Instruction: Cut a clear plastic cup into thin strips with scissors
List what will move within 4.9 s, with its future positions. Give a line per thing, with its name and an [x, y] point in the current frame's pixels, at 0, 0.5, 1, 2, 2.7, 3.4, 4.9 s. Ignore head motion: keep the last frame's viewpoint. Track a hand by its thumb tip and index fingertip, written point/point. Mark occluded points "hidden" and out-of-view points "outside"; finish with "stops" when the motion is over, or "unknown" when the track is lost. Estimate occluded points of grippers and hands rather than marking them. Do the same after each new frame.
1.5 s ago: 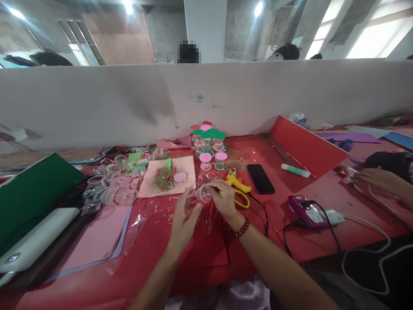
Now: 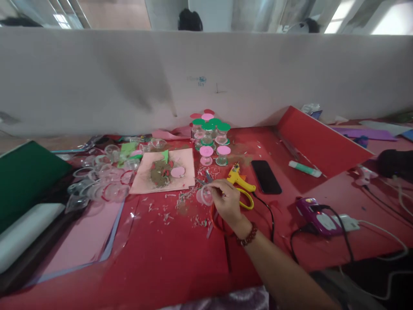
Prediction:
clear plastic cup: [206, 195] [204, 198] [208, 193] [203, 195] [199, 196] [199, 201] [194, 196]
right hand: [211, 187]/[208, 189] [208, 191]/[206, 194] [215, 188]/[209, 189] [210, 189]/[204, 189] [205, 190]/[201, 191] [204, 191]/[197, 192] [199, 191]/[196, 189]

